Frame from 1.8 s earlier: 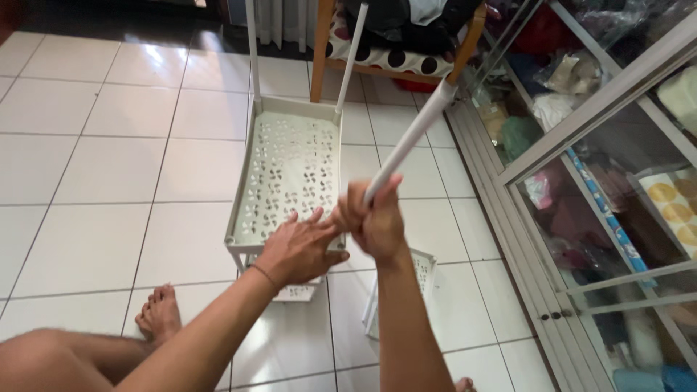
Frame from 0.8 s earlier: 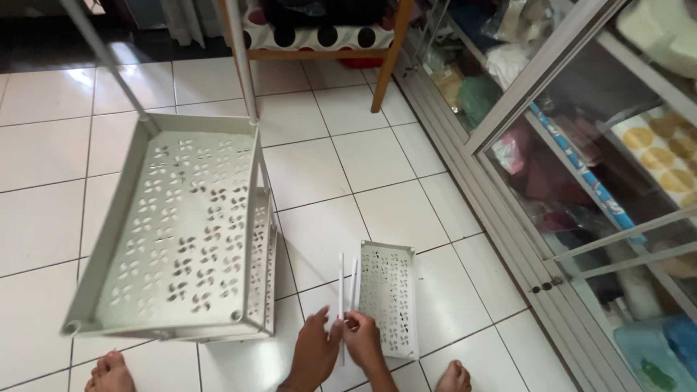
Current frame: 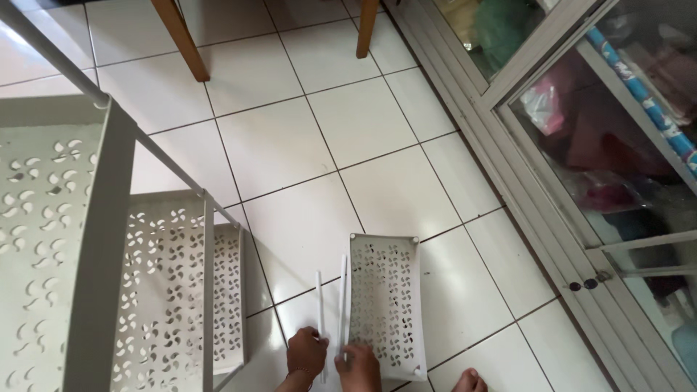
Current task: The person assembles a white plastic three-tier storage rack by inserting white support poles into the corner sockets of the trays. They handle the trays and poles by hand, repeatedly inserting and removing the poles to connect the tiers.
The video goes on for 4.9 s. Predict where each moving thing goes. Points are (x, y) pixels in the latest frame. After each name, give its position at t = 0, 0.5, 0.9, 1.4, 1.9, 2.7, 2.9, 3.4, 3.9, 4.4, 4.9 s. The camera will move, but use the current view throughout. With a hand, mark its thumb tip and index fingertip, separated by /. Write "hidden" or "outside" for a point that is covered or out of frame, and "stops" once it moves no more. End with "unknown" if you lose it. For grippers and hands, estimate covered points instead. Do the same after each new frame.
white plastic tiered rack: (93, 267) (93, 267) (93, 267) (27, 266) (98, 280) (38, 370) outside (25, 342) (29, 319) (55, 305) (82, 285)
white support pole: (321, 324) (345, 306) stops
white support pole: (49, 49) (49, 49) (49, 49) (49, 49) (49, 49) (279, 382) outside outside outside outside hidden
left hand: (327, 337)/(319, 334) (344, 343)/(337, 311) (270, 284)/(252, 261) outside/(8, 336) outside outside unknown
right hand: (337, 357)/(343, 346) (337, 353)/(343, 342) (344, 326)/(348, 320) (329, 368)/(333, 346) unknown

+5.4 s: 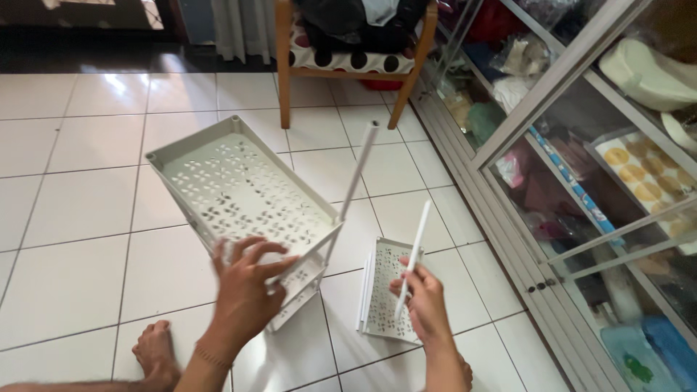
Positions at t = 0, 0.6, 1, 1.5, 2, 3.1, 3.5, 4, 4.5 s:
white plastic tiered rack: (245, 205) (235, 223) (235, 223) (235, 223) (235, 223) (259, 213) (260, 211) (262, 212) (270, 213)
white support pole: (413, 259) (376, 278) (362, 284) (361, 287) (370, 282) stops
white support pole: (358, 171) (358, 171) hidden hidden hidden (359, 211) (355, 204) (357, 207) (386, 207)
left hand: (282, 282)/(299, 259) (371, 300)/(370, 291) (362, 303)/(358, 294) (358, 310)/(355, 293) (367, 299)/(365, 276) (331, 256)/(342, 233) (333, 263)/(336, 251) (341, 262)/(334, 249) (356, 260)/(346, 241)
right hand: (406, 273)/(400, 262) (369, 295)/(371, 288) (363, 298)/(366, 293) (374, 300)/(375, 298) (385, 263)/(384, 262) (360, 225)/(340, 246) (367, 215)/(345, 242) (368, 209)/(347, 242) (398, 196)/(371, 230)

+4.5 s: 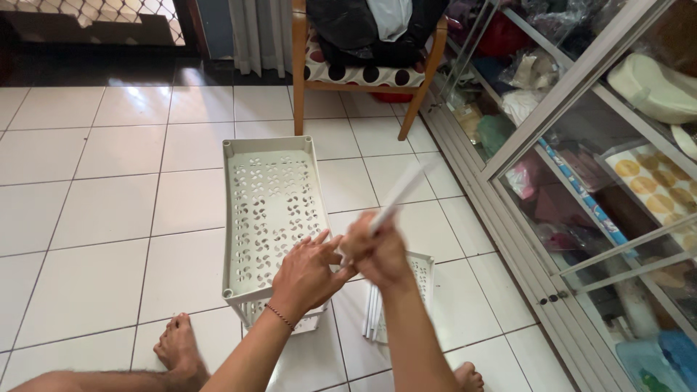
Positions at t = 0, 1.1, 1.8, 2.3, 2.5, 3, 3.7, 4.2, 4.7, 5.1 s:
white plastic tiered rack: (276, 223) (229, 243) (229, 243) (229, 243) (240, 238) (264, 225) (288, 227) (287, 238) stops
white support pole: (383, 216) (365, 310) (365, 307) (359, 304) (359, 304) (359, 304) (359, 304) hidden hidden hidden
left hand: (357, 266)/(348, 249) (369, 315)/(363, 311) (351, 334)/(344, 335) (363, 324)/(359, 313) (365, 321)/(363, 305) (284, 292)/(265, 250) (282, 282)/(273, 269) (353, 289)/(343, 287) (354, 289)/(344, 291) (354, 292)/(345, 292)
right hand: (394, 205)/(370, 237) (366, 306)/(371, 305) (367, 295)/(371, 292) (332, 197)/(336, 181) (304, 230)/(301, 202) (291, 259)/(299, 240) (376, 275)/(362, 269) (376, 283)/(354, 293) (379, 287)/(351, 301) (375, 286)/(354, 302)

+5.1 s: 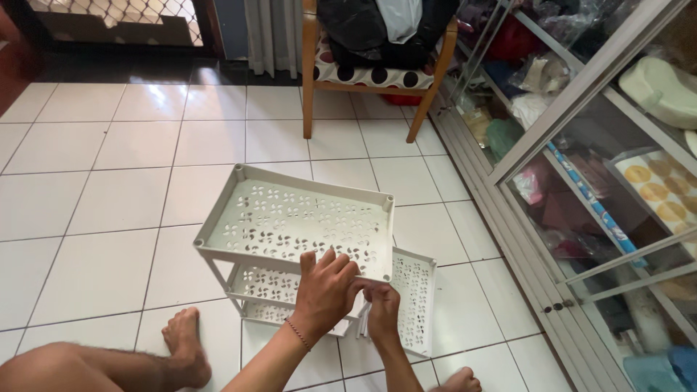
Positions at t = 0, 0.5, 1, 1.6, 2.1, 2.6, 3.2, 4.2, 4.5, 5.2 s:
white plastic tiered rack: (302, 231) (293, 229) (297, 228) (294, 232) (296, 233) (288, 230) (294, 229) (303, 244) (300, 242) (332, 214)
left hand: (363, 278)/(354, 278) (360, 274)/(349, 278) (361, 272)/(349, 275) (363, 268)/(352, 270) (366, 265)/(352, 266) (358, 259)/(344, 261) (364, 263)/(350, 264) (342, 271)/(326, 285) (313, 288)/(302, 297) (350, 289)/(339, 252)
right hand: (382, 276)/(362, 291) (383, 278)/(355, 279) (385, 277)/(361, 284) (388, 273)/(365, 287) (379, 275)/(365, 288) (371, 268)/(358, 272) (369, 272)/(362, 276) (409, 268)/(374, 264) (379, 262)/(365, 260) (373, 281)/(360, 277)

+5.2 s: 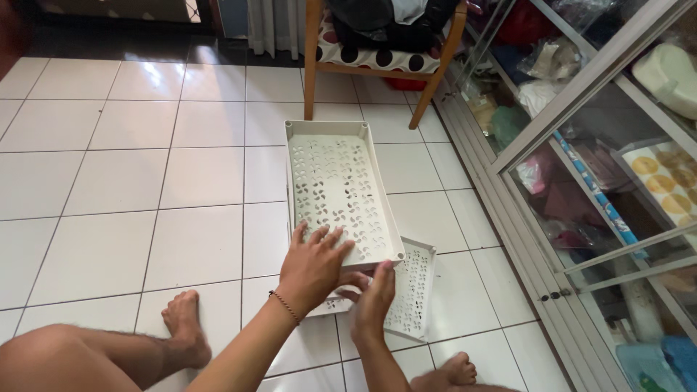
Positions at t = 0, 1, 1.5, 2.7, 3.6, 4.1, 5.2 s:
white plastic tiered rack: (338, 201) (335, 198) (343, 195) (319, 195) (315, 210) (327, 214) (334, 217)
left hand: (364, 275)/(352, 239) (352, 257)/(361, 249) (356, 255)/(368, 250) (280, 229)/(290, 213) (375, 265)/(378, 246) (393, 258)/(395, 248) (334, 268)/(322, 276)
right hand: (384, 269)/(370, 264) (374, 263)/(366, 267) (375, 265)/(365, 286) (411, 249)/(404, 241) (381, 262)/(374, 263) (399, 257)/(385, 268) (413, 257)/(409, 248)

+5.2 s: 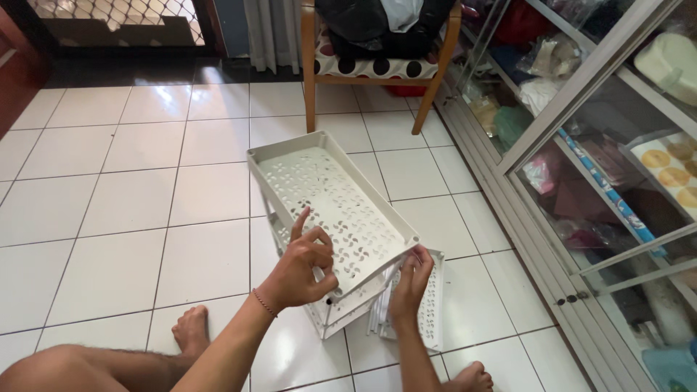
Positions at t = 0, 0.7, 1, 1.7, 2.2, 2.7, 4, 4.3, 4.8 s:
white plastic tiered rack: (329, 221) (325, 204) (322, 204) (323, 201) (317, 200) (319, 201) (325, 204) (321, 206) (322, 212)
left hand: (328, 273)/(317, 281) (352, 274)/(357, 237) (344, 269)/(356, 251) (345, 254)/(349, 245) (343, 250)/(347, 242) (348, 249)/(348, 248) (351, 250)/(349, 250) (341, 265)/(343, 260) (267, 260)/(254, 237)
right hand: (412, 259)/(408, 250) (370, 270)/(366, 270) (365, 275)/(362, 270) (364, 264)/(360, 264) (362, 257)/(357, 255) (365, 257)/(365, 262) (357, 263)/(359, 270) (392, 253)/(360, 260) (364, 242)/(362, 226)

